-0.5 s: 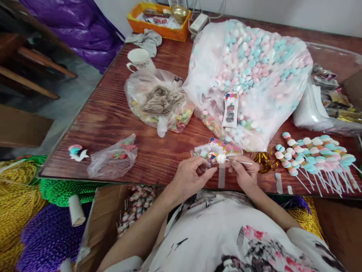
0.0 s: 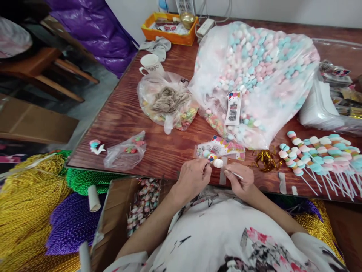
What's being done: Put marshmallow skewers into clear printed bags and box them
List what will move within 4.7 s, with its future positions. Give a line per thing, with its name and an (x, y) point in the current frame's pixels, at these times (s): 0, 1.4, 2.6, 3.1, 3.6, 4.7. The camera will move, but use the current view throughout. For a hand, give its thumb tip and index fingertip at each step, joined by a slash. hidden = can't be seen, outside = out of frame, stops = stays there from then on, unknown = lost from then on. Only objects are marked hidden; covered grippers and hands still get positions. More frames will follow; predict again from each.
marshmallow skewer: (216, 162) (211, 157) (217, 167) (214, 175) (213, 174) (213, 179)
clear printed bag: (210, 158) (208, 156) (211, 167) (210, 176) (210, 174) (208, 178)
left hand: (207, 166)/(207, 172) (219, 170)/(219, 177) (207, 167)/(210, 167) (212, 178)/(209, 179) (207, 173)/(210, 170) (218, 192)/(210, 185)
right hand: (227, 173)/(223, 171) (227, 170)/(226, 175) (234, 173)/(232, 177) (232, 173)/(230, 178) stops

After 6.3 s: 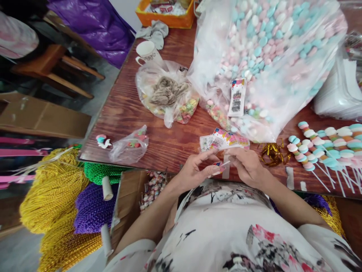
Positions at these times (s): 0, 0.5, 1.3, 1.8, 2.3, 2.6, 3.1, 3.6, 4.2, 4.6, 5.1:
marshmallow skewer: (218, 168) (212, 167) (211, 162) (211, 157) (219, 168) (222, 172) (215, 176) (219, 176) (223, 177) (225, 171) (218, 166)
clear printed bag: (217, 168) (212, 167) (211, 162) (211, 157) (219, 168) (222, 172) (215, 176) (219, 176) (222, 177) (223, 173) (217, 167)
left hand: (220, 169)/(223, 155) (215, 155)/(212, 157) (219, 165)/(220, 164) (210, 156)/(218, 150) (217, 167)/(223, 164) (223, 166)/(224, 172) (228, 164)/(223, 174) (230, 166)/(228, 167) (229, 181)/(225, 183) (223, 175)/(224, 177) (222, 163)/(223, 163)
right hand: (231, 160)/(223, 157) (218, 157)/(206, 152) (217, 159)/(222, 164) (218, 160)/(218, 160) (226, 164)/(221, 165) (228, 161)/(225, 163) (231, 165)/(223, 164) (238, 165)/(238, 168) (231, 177)/(231, 179) (256, 165)/(253, 165) (262, 156)/(257, 155)

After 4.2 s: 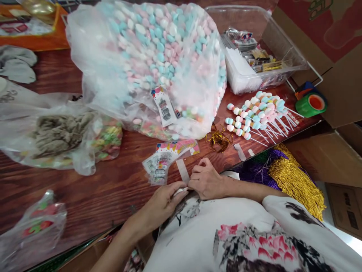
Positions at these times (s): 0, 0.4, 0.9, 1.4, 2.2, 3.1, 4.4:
marshmallow skewer: (182, 192) (183, 185) (171, 185) (171, 178) (168, 180) (162, 220) hidden
clear printed bag: (181, 193) (181, 188) (170, 187) (170, 180) (168, 180) (162, 220) hidden
gold twist tie: hidden hidden (204, 146) (201, 147) (163, 171) (175, 197) hidden
left hand: (188, 192)/(188, 196) (181, 190)/(185, 191) (172, 180)/(176, 178) (174, 171)/(179, 171) (168, 173)/(175, 180) (176, 212)/(176, 215) (129, 190)/(136, 193)
right hand: (191, 186)/(193, 187) (207, 162)/(206, 163) (208, 151)/(205, 152) (204, 152)/(200, 146) (177, 174)/(162, 171) (188, 200)/(188, 205) (154, 168)/(159, 173)

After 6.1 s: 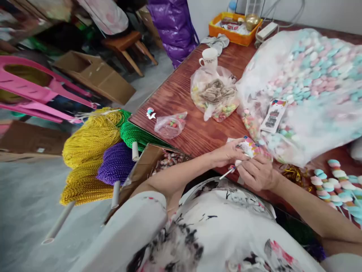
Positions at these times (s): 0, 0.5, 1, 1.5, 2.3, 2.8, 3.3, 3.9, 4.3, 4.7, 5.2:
marshmallow skewer: hidden hidden hidden hidden hidden hidden hidden outside (305, 196) (314, 188) (293, 166)
clear printed bag: hidden hidden hidden hidden (240, 140) (240, 141) (243, 141) (244, 143) (247, 144) stops
left hand: (249, 158)/(248, 138) (239, 182)/(255, 187) (200, 156)/(203, 152) (252, 173)/(249, 165) (241, 149)/(246, 147) (242, 150)/(246, 151) (240, 144)/(242, 146) (236, 146)/(235, 149) (241, 147)/(239, 148) (243, 148)/(240, 150) (240, 150)/(241, 152)
right hand: (242, 169)/(239, 170) (224, 164)/(222, 166) (243, 169)/(241, 173) (299, 194)/(294, 191) (340, 203)/(334, 196) (360, 193)/(360, 201) (355, 191)/(352, 195) outside (336, 207)/(326, 208) outside (345, 191)/(335, 188)

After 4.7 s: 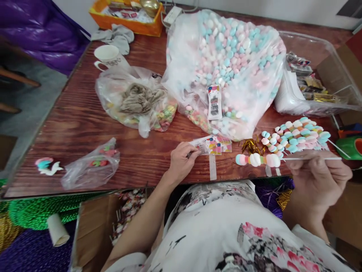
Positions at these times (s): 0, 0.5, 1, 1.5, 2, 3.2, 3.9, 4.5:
marshmallow skewer: (261, 160) (243, 148) (234, 144) (230, 153) (223, 156) (218, 168) (215, 170) (215, 173)
clear printed bag: (203, 144) (204, 145) (205, 145) (204, 153) (211, 159) (215, 170) (214, 171) (215, 173)
left hand: (200, 151)/(198, 154) (199, 154)/(202, 154) (204, 154)/(202, 157) (208, 160)/(207, 162) (212, 163)/(214, 154) (230, 180)/(224, 174) (229, 180)/(222, 176) (218, 163)/(220, 165)
right hand: (307, 159)/(301, 160) (280, 149)/(274, 150) (269, 141)/(263, 146) (264, 147)/(258, 149) (255, 146)/(250, 149) (226, 162)/(225, 170) (219, 162)/(219, 169) (225, 149)/(226, 156)

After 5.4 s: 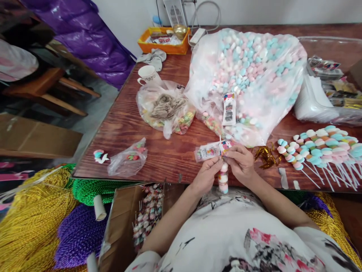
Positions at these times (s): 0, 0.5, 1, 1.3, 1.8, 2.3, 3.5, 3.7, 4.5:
marshmallow skewer: (223, 175) (215, 185) (217, 172) (217, 165) (228, 168) (220, 166) (222, 167) (218, 164) (224, 167)
clear printed bag: (223, 175) (215, 185) (216, 172) (216, 166) (228, 169) (219, 167) (221, 168) (217, 165) (224, 168)
gold twist tie: hidden hidden hidden hidden hidden hidden (231, 160) (247, 162) (230, 171)
left hand: (225, 161)/(224, 170) (230, 172)/(222, 181) (223, 160)/(225, 159) (220, 160)/(220, 166) (231, 164)/(231, 170) (222, 162)/(224, 165) (223, 164)/(225, 169) (219, 162)/(221, 166) (225, 165)/(229, 166)
right hand: (227, 158)/(223, 159) (233, 166)/(227, 171) (239, 150)/(238, 154) (249, 170)/(249, 169) (242, 170)/(237, 170) (257, 160)/(255, 161) (238, 162)/(236, 163) (252, 161)/(251, 164) (232, 169)/(229, 170)

